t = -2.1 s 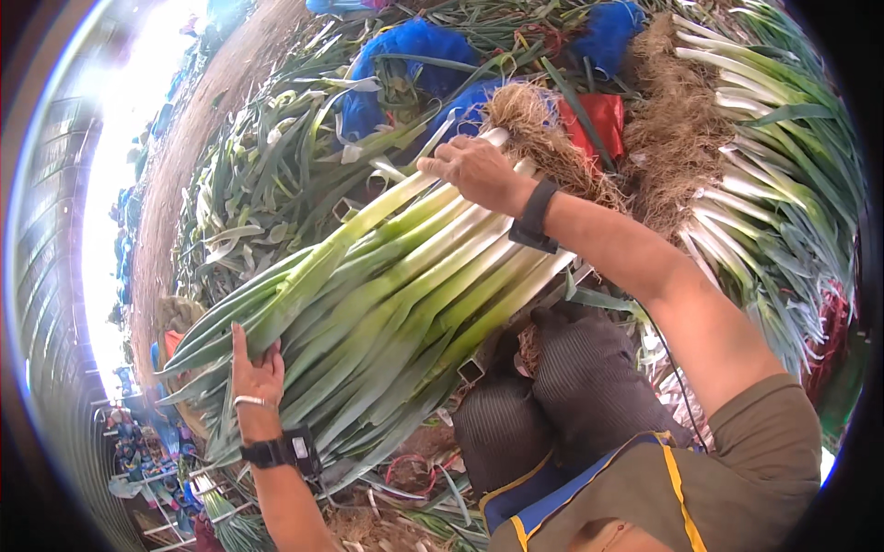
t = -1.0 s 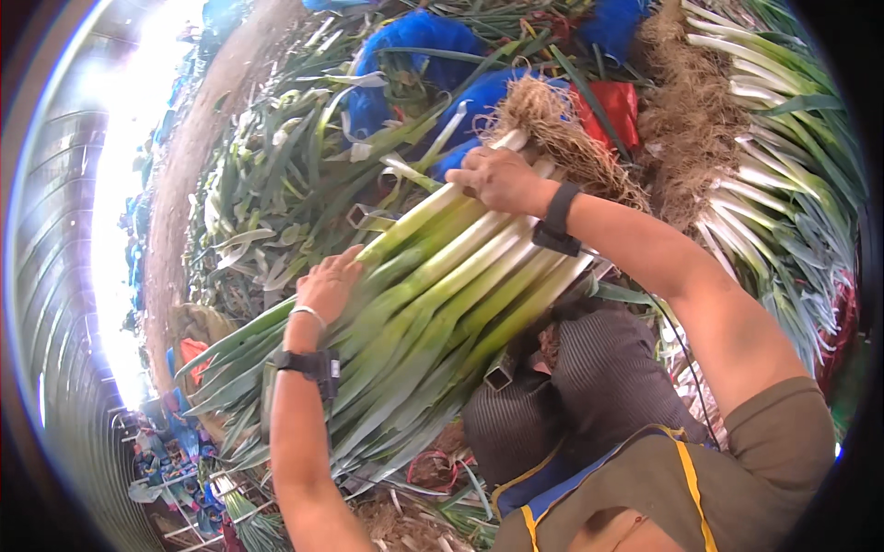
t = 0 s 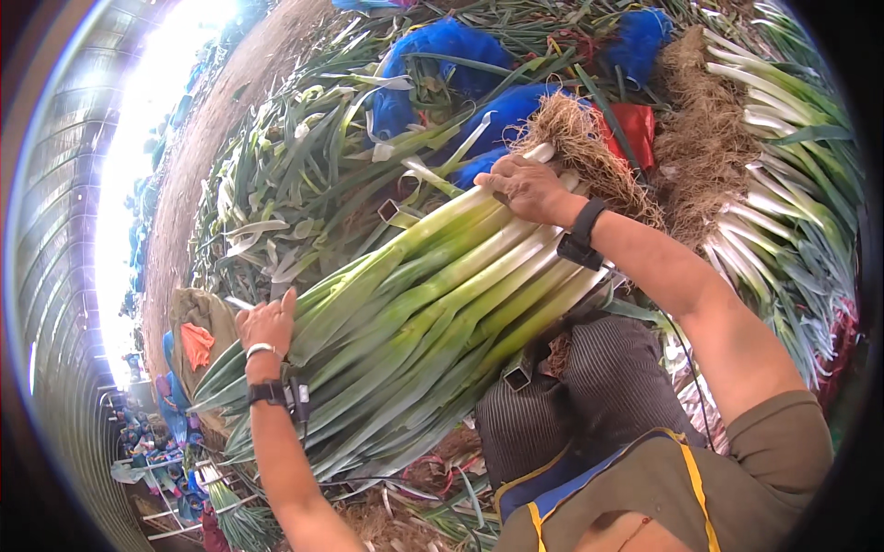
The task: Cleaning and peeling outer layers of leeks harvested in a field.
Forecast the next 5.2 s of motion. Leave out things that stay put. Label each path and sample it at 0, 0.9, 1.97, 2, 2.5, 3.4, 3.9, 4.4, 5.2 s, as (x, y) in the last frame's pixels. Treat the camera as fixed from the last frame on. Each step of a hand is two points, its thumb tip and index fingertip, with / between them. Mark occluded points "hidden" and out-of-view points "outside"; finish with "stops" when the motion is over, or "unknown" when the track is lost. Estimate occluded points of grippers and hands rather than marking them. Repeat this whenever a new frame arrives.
leek with long green leaves: (412, 239) (423, 222) stops
thick leek with roots: hidden hidden (756, 256) (756, 254) (786, 255) (322, 241) (467, 334) (503, 310) (518, 310)
left hand: (290, 293)/(279, 318) (287, 303)/(281, 321) (339, 299)/(330, 284) (338, 300)/(328, 285) (319, 329)/(304, 310) outside (419, 434)/(390, 382) (430, 384)/(433, 373) (466, 391)/(455, 346)
right hand: (495, 193)/(482, 182) (495, 187)/(476, 178) (751, 222)/(741, 223) (753, 223)/(742, 224) (773, 237)/(768, 226) (614, 321)/(645, 266) (554, 296)/(549, 273) (603, 239)/(587, 232) (598, 264)/(585, 250)

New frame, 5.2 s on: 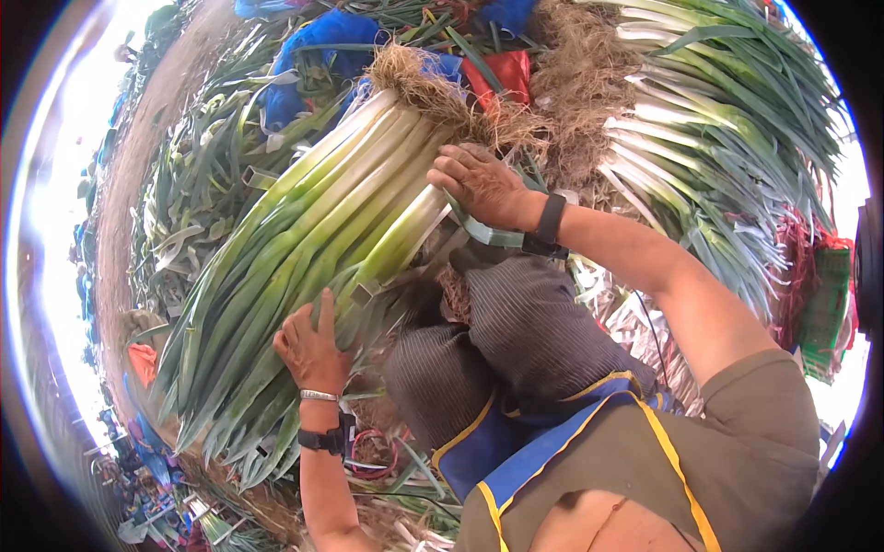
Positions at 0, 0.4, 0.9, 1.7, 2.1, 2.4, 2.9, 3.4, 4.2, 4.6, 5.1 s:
thick leek with bushy roots: hidden hidden hidden hidden hidden hidden hidden (665, 145) (713, 148) (716, 7) (340, 242)
left hand: (356, 342)/(325, 291) (357, 347)/(324, 302) (307, 399)/(327, 380) (260, 391)/(259, 414) (256, 403)/(259, 413) (282, 363)/(281, 368) (310, 309)/(308, 313) (306, 311)/(306, 315) (265, 394)/(272, 389) (229, 462)/(226, 457) (266, 358)/(249, 345)
right hand: (453, 189)/(434, 177) (457, 191)/(435, 174) (460, 189)/(432, 174) (459, 188)/(436, 171) (457, 191)/(434, 173) (440, 206)/(416, 180) (629, 135)/(629, 134) (656, 126)/(642, 128) (667, 128)/(656, 113) outside (385, 191)/(371, 178)

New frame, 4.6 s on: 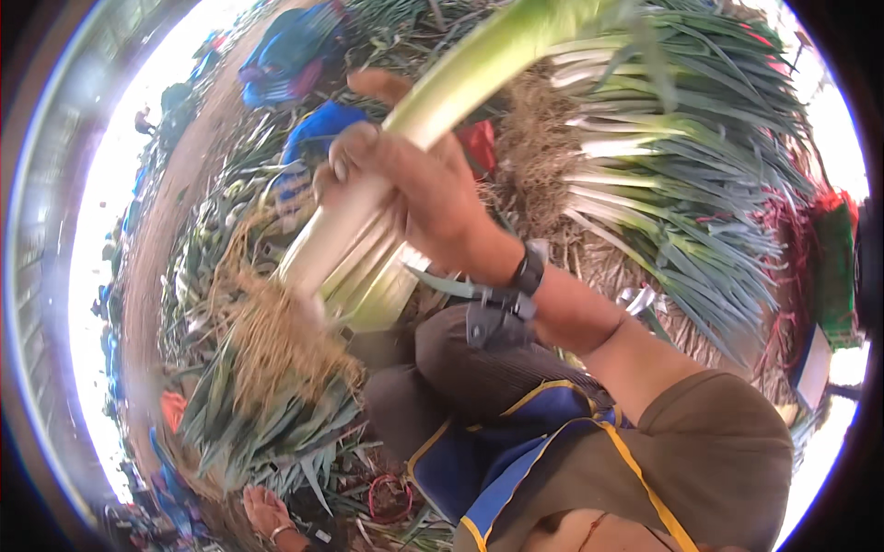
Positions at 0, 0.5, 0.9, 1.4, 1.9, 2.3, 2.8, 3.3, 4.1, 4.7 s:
thick leek with bushy roots: (463, 76) (334, 298) (335, 298) (346, 284) (357, 280) stops
leek with loose peeling skin: hidden hidden hidden hidden hidden (612, 151) (633, 151) (658, 150) (616, 161) (627, 46)
left hand: (246, 487)/(245, 485) (277, 379)/(265, 369) (330, 330)/(306, 318) (331, 311)/(315, 306) (340, 312)/(322, 310) (340, 313)/(321, 312) (340, 310)/(321, 311) (338, 306)/(320, 308) (328, 320)/(311, 314) (339, 303)/(321, 303)
right hand: (356, 141)/(355, 91) (367, 260)/(357, 250) (389, 235)/(381, 225) (607, 205)/(604, 204) (581, 200)/(578, 204) (600, 139)/(598, 144) (620, 144)/(614, 152) (641, 154)/(634, 159) (588, 175)/(576, 179) outside

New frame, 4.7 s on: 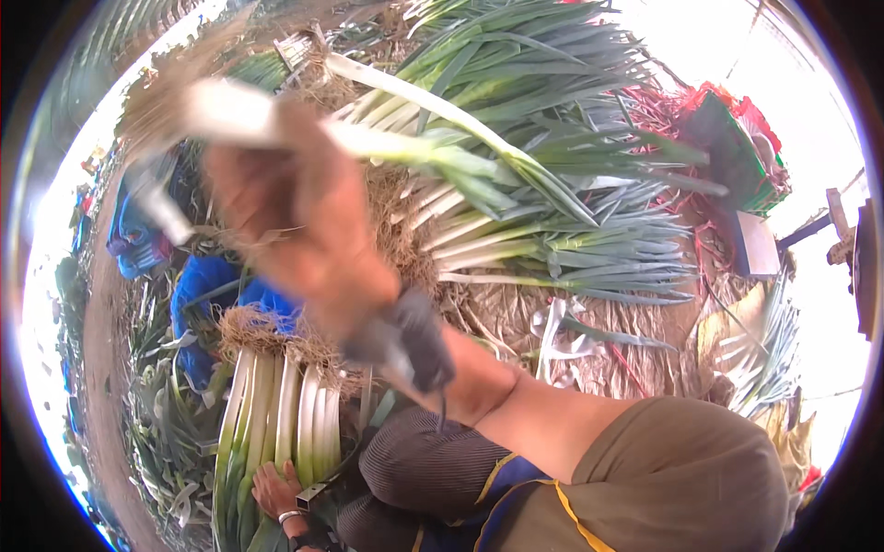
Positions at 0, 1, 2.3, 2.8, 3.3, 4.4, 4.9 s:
leek with loose peeling skin: (380, 145) (117, 475) (279, 469) (280, 466) (282, 465) (286, 458) (289, 452)
left hand: (284, 465)/(271, 471) (196, 532)/(193, 515) (308, 545)/(254, 535) (309, 537)/(271, 533) (315, 526)/(272, 513) (318, 525)/(279, 507) (326, 527)/(285, 506)
right hand: (278, 117)/(249, 123) (240, 525)/(218, 509) (316, 409)/(294, 401) (318, 405)/(306, 391) (325, 409)/(311, 391) (332, 396)/(311, 389) (333, 395)/(315, 390)

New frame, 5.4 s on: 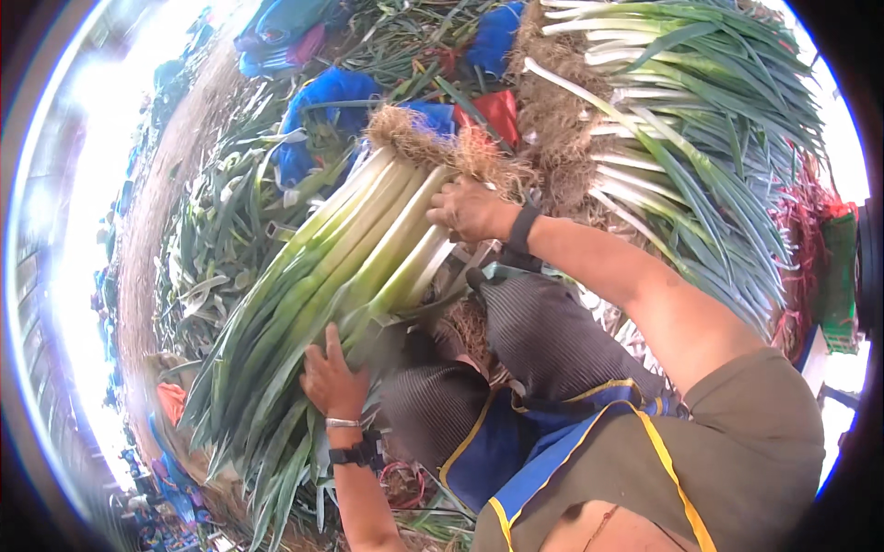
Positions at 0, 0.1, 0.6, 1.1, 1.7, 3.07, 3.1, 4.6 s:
thin curved leek: (619, 117) (619, 117) (619, 117) (619, 117) (615, 124) (338, 278) (338, 277) (305, 312)
left hand: (361, 365)/(329, 327) (358, 361)/(329, 328) (352, 330)/(349, 324) (350, 323)/(346, 320) (351, 329)/(345, 325) (364, 317)/(354, 314) (364, 317)/(353, 311) (336, 307)/(312, 292)
right hand: (455, 231)/(440, 221) (452, 228)/(440, 220) (442, 234)/(443, 235) (435, 237)/(424, 224) (638, 130)/(628, 134) (368, 263)/(357, 257) (368, 262)/(357, 256) (667, 136)/(659, 141)

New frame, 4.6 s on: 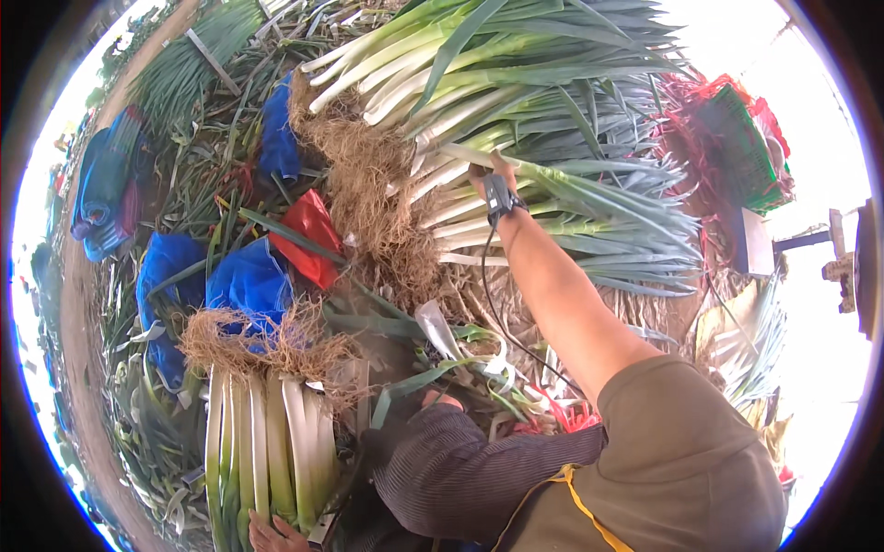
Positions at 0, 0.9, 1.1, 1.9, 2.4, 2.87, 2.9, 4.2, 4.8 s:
large leek with long roots: (525, 168) (659, 137) (634, 179) outside (280, 538) (277, 531) (276, 530) (274, 522) (276, 516)
left hand: (277, 518)/(251, 515) (271, 503)/(247, 502) (275, 503)/(250, 503) (294, 524)/(282, 520) outside (291, 551)/(264, 549) (291, 549)/(264, 546) outside/(293, 536) (321, 549)/(300, 535)
right hand: (492, 148)/(485, 156) (674, 90)/(666, 105) (594, 71)/(585, 89) (241, 542)/(200, 549) (291, 465)/(265, 467) (288, 448)/(264, 435) stops

